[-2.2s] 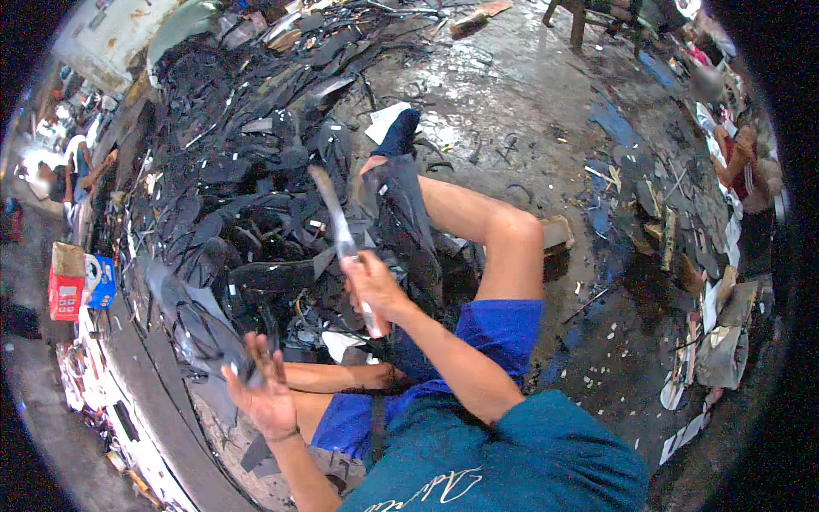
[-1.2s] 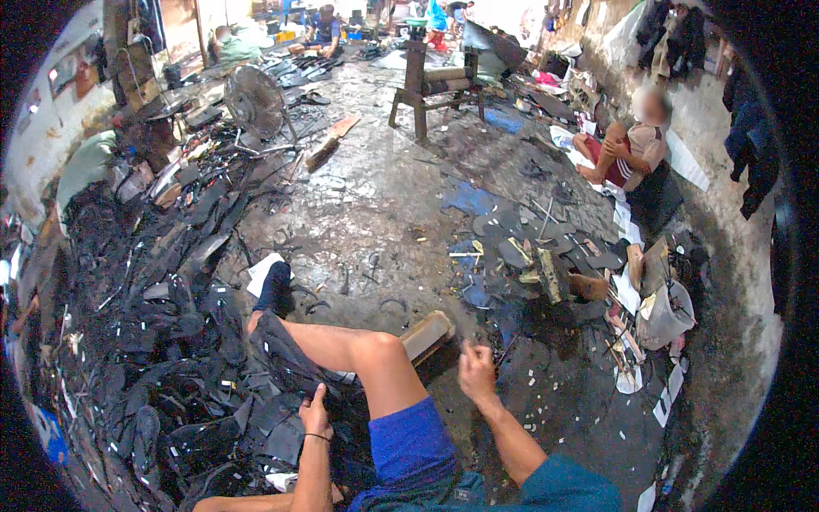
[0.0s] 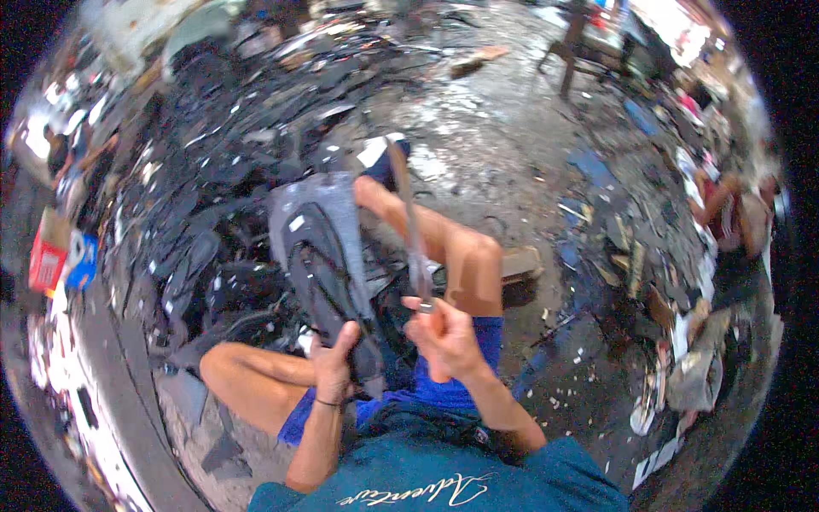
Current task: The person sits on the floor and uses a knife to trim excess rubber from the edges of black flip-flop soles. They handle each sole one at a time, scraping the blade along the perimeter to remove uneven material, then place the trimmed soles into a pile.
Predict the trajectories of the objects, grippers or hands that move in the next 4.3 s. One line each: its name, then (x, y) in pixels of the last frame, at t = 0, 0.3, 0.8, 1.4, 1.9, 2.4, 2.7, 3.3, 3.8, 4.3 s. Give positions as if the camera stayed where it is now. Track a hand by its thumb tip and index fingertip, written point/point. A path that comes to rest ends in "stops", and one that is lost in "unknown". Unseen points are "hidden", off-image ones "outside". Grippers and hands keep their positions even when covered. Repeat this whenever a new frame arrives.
long knife with orange handle: (417, 256) (340, 324) (390, 337) (354, 214) (340, 283) (357, 410) (329, 397) (256, 333) (298, 276) (308, 370)
black flip-flop: (325, 279) (291, 329) (242, 347) (275, 325) (300, 308) (259, 361) (258, 360) (257, 362) (289, 357) (262, 387)
left hand: (349, 323)/(339, 313) (319, 352)/(321, 350) (268, 366)/(296, 366) (357, 357)/(370, 366) (309, 335)/(322, 331) (281, 385)/(295, 379) (273, 383)/(293, 377) (268, 371)/(301, 380) (329, 396)/(313, 382) (215, 366)/(222, 355)
right hand: (420, 321)/(412, 309) (331, 363)/(345, 341) (391, 345)/(386, 329) (353, 274)/(352, 276) (358, 350)/(353, 350) (413, 430)/(403, 412) (389, 416)/(380, 397) (310, 355)/(299, 334) (301, 303)/(310, 317) (366, 385)/(358, 365)

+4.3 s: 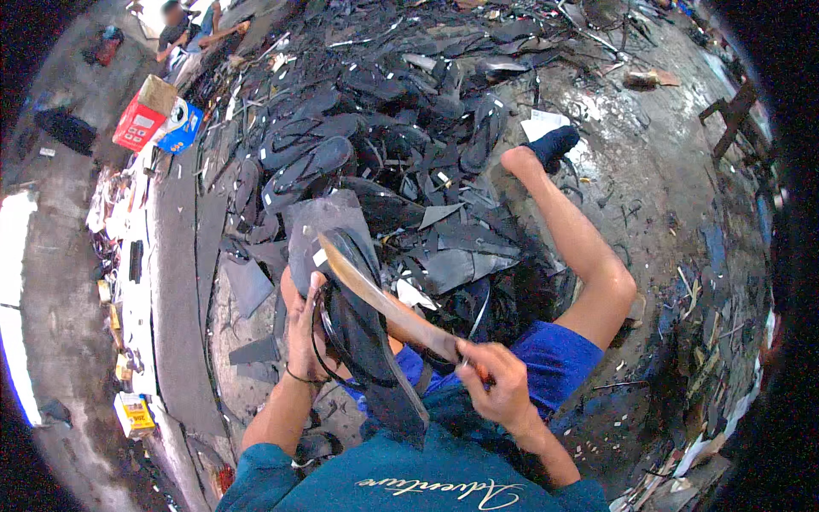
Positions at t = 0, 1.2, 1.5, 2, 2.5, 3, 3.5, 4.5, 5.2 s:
long knife with orange handle: (412, 325) (429, 359) (448, 410) (395, 399) (425, 254) (469, 275) (453, 367) (357, 244) (457, 266)
black flip-flop: (358, 326) (337, 351) (370, 395) (401, 429) (394, 319) (411, 294) (385, 321) (369, 338) (373, 353)
left hand: (310, 281)/(321, 269) (336, 347)/(330, 299) (367, 409)/(373, 363) (400, 449)/(416, 411) (373, 431)/(397, 408) (395, 294)/(414, 277) (389, 326)/(405, 314) (370, 356)/(373, 341) (350, 280)/(363, 274)
right hand: (461, 366)/(465, 343) (482, 396)/(486, 376) (514, 433)/(518, 410) (474, 434)/(477, 413) (460, 359)/(466, 330) (493, 366)/(485, 358) (495, 425)/(502, 404) (394, 281)/(394, 268) (495, 336)/(503, 309)

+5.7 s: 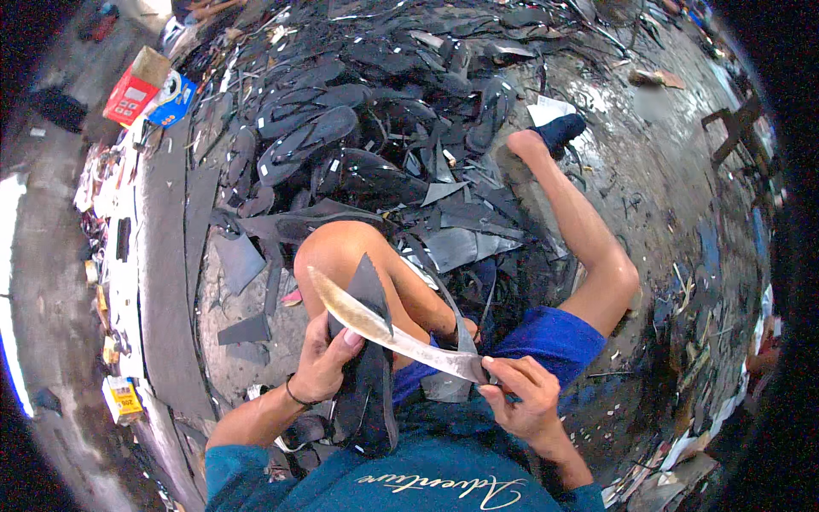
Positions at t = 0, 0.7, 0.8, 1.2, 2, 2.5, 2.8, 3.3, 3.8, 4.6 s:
long knife with orange handle: (416, 348) (372, 304) (411, 254) (414, 259) (516, 265) (510, 216) (599, 199) (489, 213) (469, 274) (417, 364)
black flip-flop: (365, 371) (385, 355) (394, 306) (366, 254) hidden hidden hidden hidden hidden hidden
black flip-flop: (301, 223) (301, 223) (300, 223) (300, 225) (299, 227) (341, 85) (487, 268) (467, 308) (349, 303) (386, 381)
left hand: (359, 331)/(371, 316) (415, 367)/(412, 314) (398, 331)/(353, 277) (360, 255)/(397, 239) (368, 230)/(374, 216) (250, 148)/(248, 133) (400, 341)/(410, 319) (438, 268)/(433, 252) (342, 272)/(348, 242) (380, 392)/(399, 361)
right hand: (478, 388)/(487, 362) (482, 349)/(463, 275) (494, 336)/(482, 263) (470, 332)/(494, 289) (511, 317)/(519, 290) (497, 271)/(498, 252) (537, 237)/(542, 231) (481, 300)/(491, 298) (510, 346)/(520, 316) (493, 404)/(494, 379)

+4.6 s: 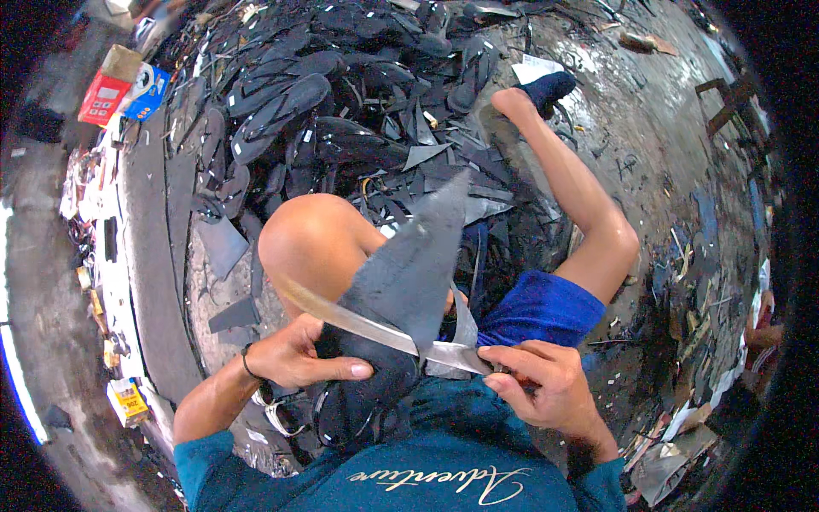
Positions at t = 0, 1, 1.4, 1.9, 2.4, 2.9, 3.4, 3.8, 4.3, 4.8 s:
long knife with orange handle: (403, 343) (414, 244) (378, 225) (398, 210) (438, 329) (366, 260) (391, 189) (396, 322) (364, 263) (420, 359)
black flip-flop: (369, 365) (350, 221) (350, 263) (364, 212) (351, 263) (349, 269) (401, 316) (340, 328) (368, 344) (349, 376)
left hand: (365, 375)/(384, 340) (336, 224)/(366, 207) (375, 298)/(390, 283) (374, 245)/(395, 238) (355, 266)/(384, 258) (350, 290)/(377, 286) (365, 324)/(367, 302) (280, 256)/(296, 246) (323, 292)/(330, 267) (350, 366)/(356, 322)
right hand: (488, 383)/(488, 356) (481, 314)/(497, 293) (434, 281)/(428, 270) (443, 293)/(456, 257) (486, 382)/(490, 359) (420, 305)/(421, 287) (401, 285)/(408, 276) (453, 374)/(456, 341) (430, 310)/(425, 279) (494, 386)/(492, 355)

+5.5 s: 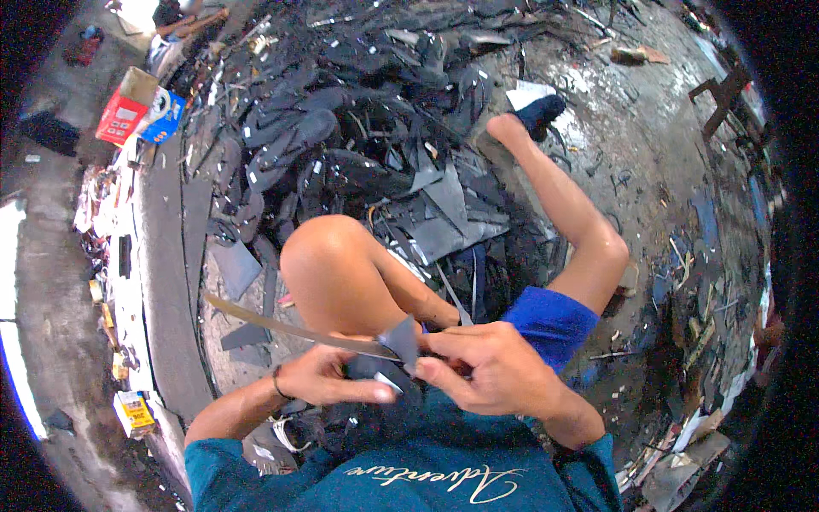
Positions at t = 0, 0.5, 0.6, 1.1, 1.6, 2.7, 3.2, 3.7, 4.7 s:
long knife with orange handle: (352, 346) (494, 254) (462, 289) (422, 328) (401, 318) (344, 235) (330, 182) (368, 279) (629, 301)
black flip-flop: (374, 403) (338, 232) (348, 244) (345, 281) (341, 280) (348, 293) (344, 295) (338, 341) (256, 149)
left hand: (398, 407)/(408, 367) (380, 262)/(382, 249) (379, 268)/(384, 260) (374, 323)/(384, 312) (340, 306)/(359, 295) (348, 326)/(370, 320) (346, 341)/(366, 328) (296, 282)/(308, 270) (205, 180)/(208, 177)
right hand: (417, 374)/(426, 361) (514, 328)/(521, 301) (499, 356)/(506, 334) (465, 376)/(472, 355) (447, 369)/(451, 344) (391, 271)/(391, 252) (355, 215)/(363, 209) (431, 323)/(435, 296) (620, 316)/(635, 309)

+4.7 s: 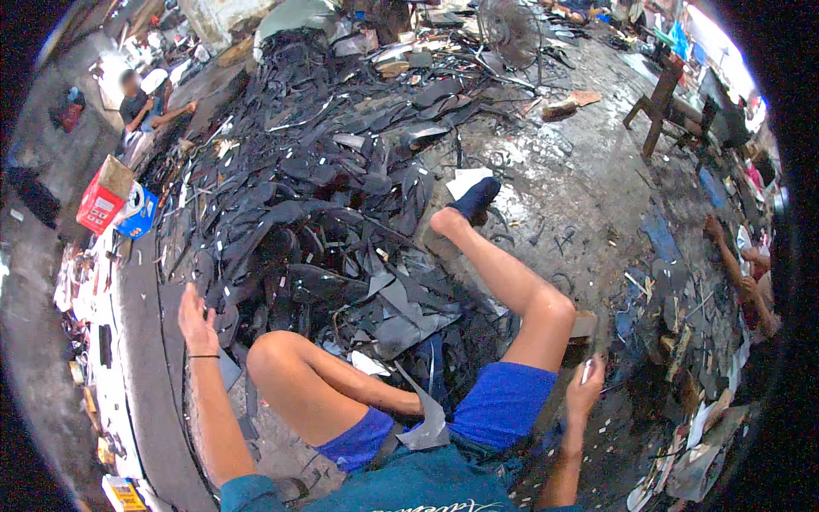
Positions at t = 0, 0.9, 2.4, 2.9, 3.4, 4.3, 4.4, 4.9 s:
long knife with orange handle: (592, 348) hidden hidden hidden hidden hidden hidden (573, 307)
black flip-flop: (230, 262) (264, 265) stops
long rubber strip with several flip-flops: (390, 115) (390, 115) (515, 58) (640, 184) (686, 247) (458, 259) (457, 255) (448, 259)
left hand: (188, 291)/(190, 286) (358, 209)/(345, 195) (433, 179)/(427, 182) (501, 209)/(521, 231) (503, 187)/(505, 190) (407, 286)/(423, 283) (408, 287)/(424, 288) (414, 282)/(426, 290)
right hand: (586, 364)/(600, 353) (431, 152)/(438, 147) unknown

